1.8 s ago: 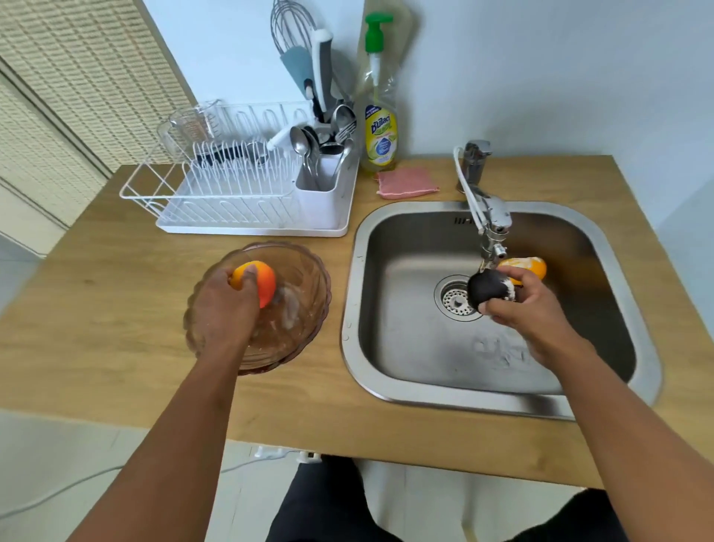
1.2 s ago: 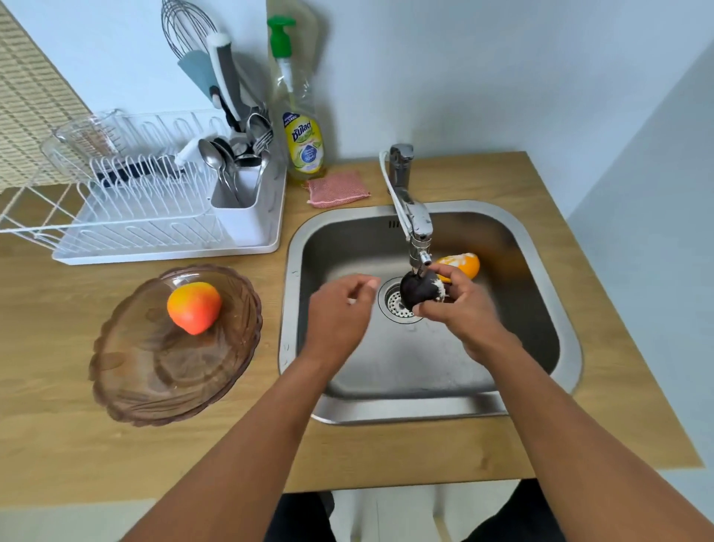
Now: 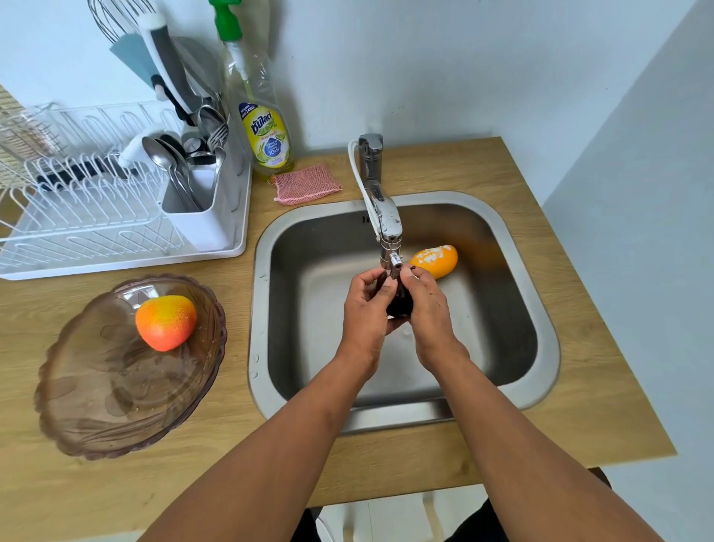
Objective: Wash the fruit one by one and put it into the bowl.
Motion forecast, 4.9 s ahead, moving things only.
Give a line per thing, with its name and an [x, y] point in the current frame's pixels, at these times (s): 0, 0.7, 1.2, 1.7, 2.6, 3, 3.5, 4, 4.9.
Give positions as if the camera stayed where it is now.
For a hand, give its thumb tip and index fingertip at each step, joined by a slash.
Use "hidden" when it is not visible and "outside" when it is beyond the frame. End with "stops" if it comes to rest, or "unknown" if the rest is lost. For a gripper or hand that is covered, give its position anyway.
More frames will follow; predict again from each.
dark purple plum: [397, 297] [387, 293] [386, 297] [384, 297] [388, 294] [382, 296] [393, 299] [394, 290] [414, 309]
left hand: [393, 284]/[390, 274] [370, 268]/[381, 268] [365, 272]/[377, 282] [362, 274]/[378, 282] [369, 273]/[382, 282] [369, 266]/[375, 285] [386, 286]/[387, 272] [383, 265]/[395, 278] [416, 275]/[418, 285]
right hand: [406, 273]/[393, 271] [391, 273]/[376, 273] [388, 278]/[375, 276] [385, 275]/[373, 274] [389, 270]/[379, 271] [386, 271]/[377, 276] [392, 277]/[377, 277] [394, 270]/[387, 274] [413, 288]/[394, 281]

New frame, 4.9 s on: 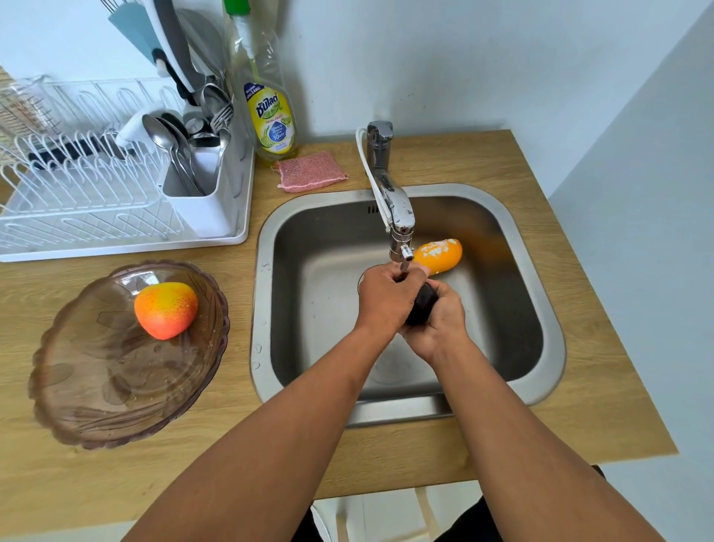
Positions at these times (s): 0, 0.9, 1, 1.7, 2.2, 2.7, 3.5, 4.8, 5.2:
dark purple plum: [419, 303] [405, 283] [399, 284] [397, 295] [409, 292] [419, 291] [392, 284] [384, 284] [386, 288]
left hand: [423, 268]/[425, 278] [398, 270]/[396, 262] [385, 269]/[390, 267] [389, 291]/[400, 272] [394, 271]/[405, 269] [419, 254]/[423, 249] [409, 268]/[398, 261] [386, 272]/[379, 272] [389, 286]/[379, 274]
right hand: [419, 281]/[400, 274] [410, 264]/[404, 261] [404, 265]/[400, 261] [403, 269]/[390, 275] [404, 269]/[395, 270] [416, 258]/[391, 258] [401, 268]/[383, 276] [439, 279]/[432, 242] [417, 289]/[438, 265]

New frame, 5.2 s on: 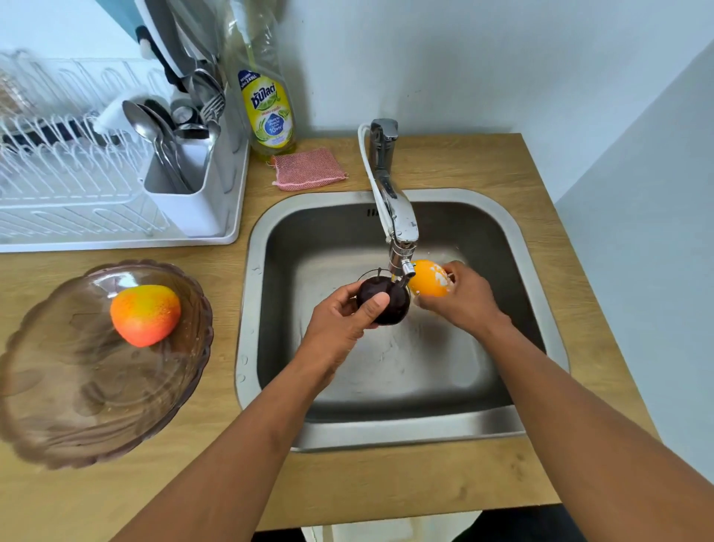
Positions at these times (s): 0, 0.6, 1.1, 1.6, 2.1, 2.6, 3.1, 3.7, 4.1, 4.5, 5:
dark purple plum: [383, 301] [185, 320] [73, 347] [82, 349] stops
orange-yellow mango: [432, 279] [419, 290] [405, 297] [399, 306] [404, 312] [408, 303] [399, 310] [406, 302] [415, 311] [393, 301] [384, 301]
left hand: [386, 300]/[376, 286] [201, 345]/[157, 314] [88, 354]/[46, 353] [194, 335]/[188, 321] [404, 286]/[399, 280] [390, 261]/[403, 277] [389, 263]/[402, 277] [392, 262]/[405, 278] [396, 266]/[404, 278] [373, 264]/[389, 277] [374, 261]/[386, 281]
right hand: [415, 300]/[438, 275] [407, 281]/[428, 272] [394, 287]/[409, 281] [387, 301]/[397, 298] [390, 299]/[404, 290] [385, 309]/[415, 275] [402, 292]/[405, 270] [407, 289]/[415, 269] [441, 277]/[420, 288] [388, 270]/[382, 275] [385, 264]/[372, 289]

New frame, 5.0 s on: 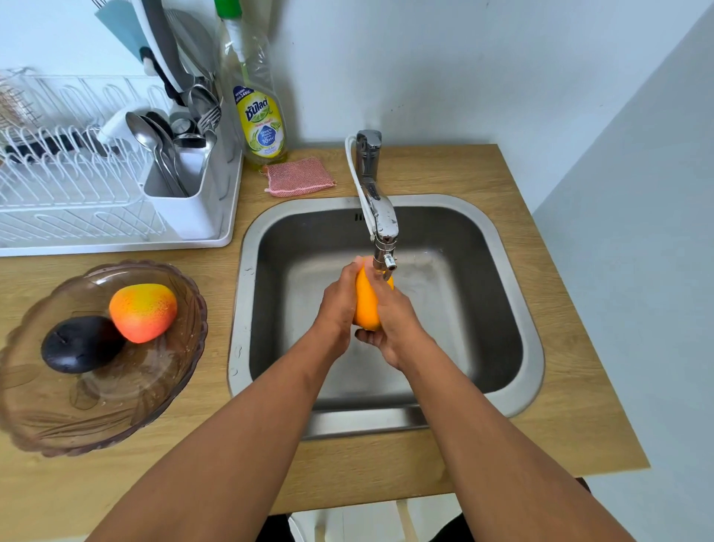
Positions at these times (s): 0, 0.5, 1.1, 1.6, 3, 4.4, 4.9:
orange-yellow mango: [370, 296] [393, 304] [373, 302] [374, 307] [366, 288] [395, 301] [373, 301]
left hand: [360, 259]/[373, 280] [402, 260]/[395, 273] [378, 269]/[366, 269] [381, 278]/[377, 266] [373, 259]/[363, 268] [400, 259]/[398, 285] [373, 263]/[374, 271]
right hand: [370, 261]/[359, 286] [420, 281]/[381, 308] [387, 270]/[372, 288] [386, 267]/[360, 288] [382, 267]/[361, 289] [410, 270]/[387, 286] [381, 267]/[371, 274]

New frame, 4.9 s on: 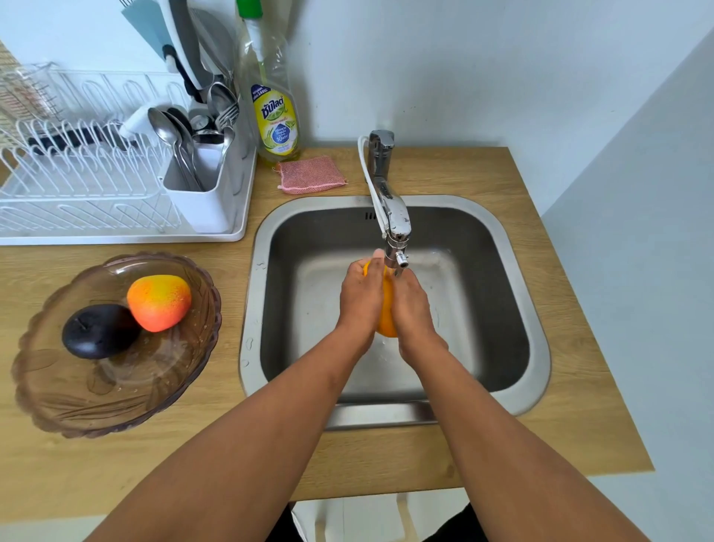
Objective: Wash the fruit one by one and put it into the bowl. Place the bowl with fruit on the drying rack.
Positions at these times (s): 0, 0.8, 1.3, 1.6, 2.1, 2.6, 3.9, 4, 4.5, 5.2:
orange-yellow mango: [383, 298] [393, 288] [368, 300] [352, 284] [335, 254] [322, 259] [205, 314] [180, 320] [119, 369] [120, 374]
left hand: [383, 261]/[383, 270] [397, 268]/[392, 275] [363, 271]/[373, 296] [354, 262]/[343, 264] [340, 238]/[331, 234] [320, 246]/[315, 242] [179, 299]/[199, 312] [137, 319]/[146, 311] [87, 384]/[59, 376] outside
right hand: [391, 265]/[381, 273] [410, 273]/[392, 282] [380, 292]/[378, 282] [401, 295]/[399, 295] [418, 170]/[410, 166] [395, 150]/[385, 143] [219, 329]/[226, 291] [179, 342]/[194, 293] [127, 380]/[118, 328] [189, 304]/[188, 293]

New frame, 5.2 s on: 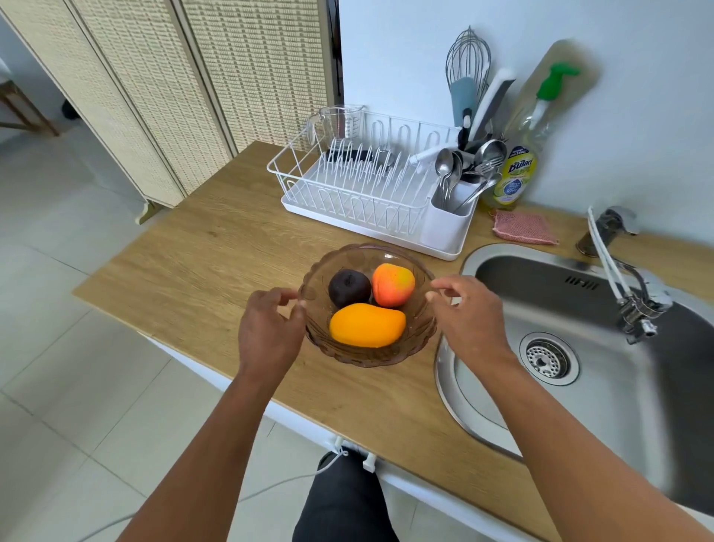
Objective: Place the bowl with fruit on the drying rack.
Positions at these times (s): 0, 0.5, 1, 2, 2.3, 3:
red-yellow peach: [393, 285] [393, 285] [385, 266] [371, 129] [374, 137] [376, 135]
dark purple plum: [349, 288] [349, 288] [334, 269] [332, 131] [338, 139] [342, 138]
orange-yellow mango: [367, 325] [366, 326] [350, 312] [339, 164] [345, 170] [346, 167]
brown scalloped glass bowl: [368, 305] [369, 306] [354, 288] [345, 146] [353, 153] [353, 149]
left hand: [302, 301]/[296, 292] [295, 301]/[299, 294] [266, 280]/[277, 275] [283, 139]/[290, 141] [292, 145]/[299, 148] [290, 144]/[298, 147]
right hand: [435, 295]/[433, 286] [434, 300]/[430, 302] [440, 280]/[435, 282] [409, 151]/[405, 149] [409, 161]/[406, 158] [404, 157]/[411, 152]

